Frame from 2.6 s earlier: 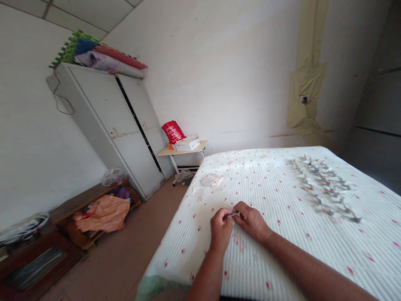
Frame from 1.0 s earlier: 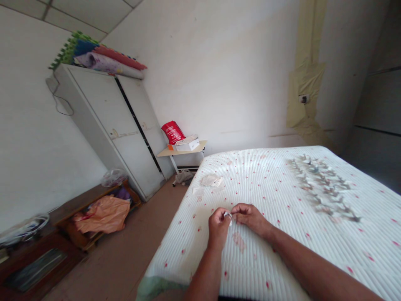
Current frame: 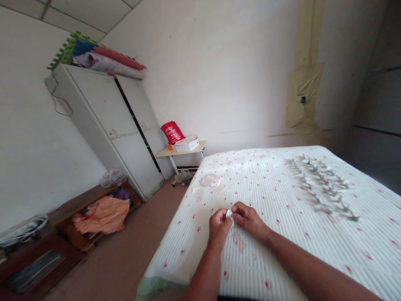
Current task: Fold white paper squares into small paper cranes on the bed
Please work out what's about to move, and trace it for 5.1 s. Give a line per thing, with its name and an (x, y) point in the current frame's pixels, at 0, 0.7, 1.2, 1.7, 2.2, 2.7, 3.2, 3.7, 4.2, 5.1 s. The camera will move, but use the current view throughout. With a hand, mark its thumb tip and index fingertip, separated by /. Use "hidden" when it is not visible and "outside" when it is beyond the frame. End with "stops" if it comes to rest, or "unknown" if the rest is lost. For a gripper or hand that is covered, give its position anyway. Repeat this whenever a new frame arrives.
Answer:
left hand: (231, 219)/(232, 217) (231, 221)/(232, 213) (231, 221)/(229, 207) (233, 221)/(230, 216) (234, 222)/(231, 213) (228, 212)/(228, 213) (230, 212)/(229, 214) stops

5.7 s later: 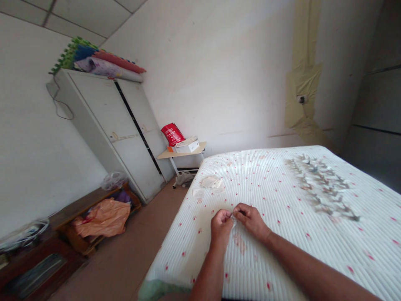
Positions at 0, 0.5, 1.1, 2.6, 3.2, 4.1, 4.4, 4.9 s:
left hand: (234, 219)/(231, 218) (234, 220)/(229, 211) (236, 222)/(228, 207) (236, 220)/(230, 211) (235, 221)/(229, 210) (233, 220)/(229, 210) (232, 222)/(233, 212) (231, 219)/(236, 218)
right hand: (235, 213)/(236, 217) (234, 215)/(235, 218) (235, 211)/(238, 213) (235, 214)/(236, 217) (235, 211)/(237, 214) (235, 211)/(238, 214) (235, 210)/(239, 211) (235, 210)/(238, 207)

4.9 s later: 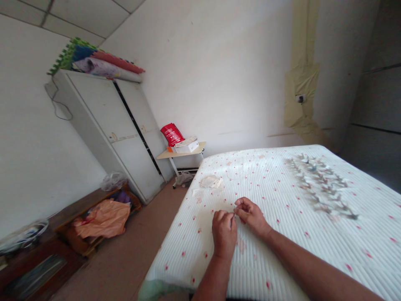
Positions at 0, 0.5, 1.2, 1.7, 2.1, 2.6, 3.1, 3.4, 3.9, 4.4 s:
small white folded paper: (236, 211) (231, 210) (235, 215) (236, 220) (235, 219) (231, 217) (231, 218) (232, 218) (232, 218) (235, 213)
left hand: (231, 219)/(236, 218) (231, 216)/(232, 219) (236, 218)/(237, 223) (236, 218)/(233, 212) (235, 218)/(231, 213) (229, 216)/(228, 215) (228, 217)/(229, 214) (228, 217)/(230, 214) (230, 212)/(232, 214) (234, 212)/(232, 210)
right hand: (235, 209)/(237, 207) (233, 213)/(232, 213) (236, 209)/(238, 213) (235, 211)/(241, 217) (235, 210)/(237, 214) (236, 219)/(229, 219) (235, 220)/(235, 219) (238, 219)/(236, 218) (239, 216)/(238, 218) (241, 214)/(240, 216)

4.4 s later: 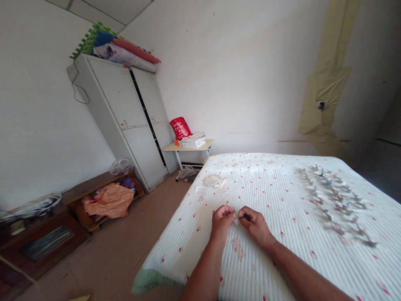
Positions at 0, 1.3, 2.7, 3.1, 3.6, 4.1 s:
left hand: (235, 216)/(234, 213) (240, 216)/(238, 206) stops
right hand: (242, 219)/(241, 221) (244, 218)/(242, 213) (243, 215)/(241, 212) (244, 216)/(239, 210) stops

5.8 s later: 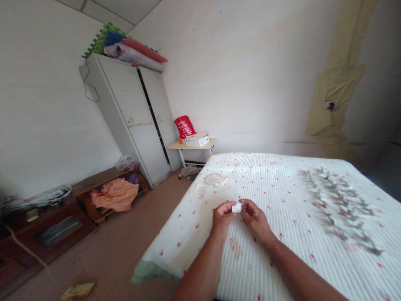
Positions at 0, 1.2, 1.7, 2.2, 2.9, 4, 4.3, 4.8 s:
right hand: (242, 213)/(240, 203) (244, 210)/(239, 210) (243, 210)/(239, 210) (243, 212)/(239, 205) (240, 213)/(238, 210) (238, 211)/(238, 212) stops

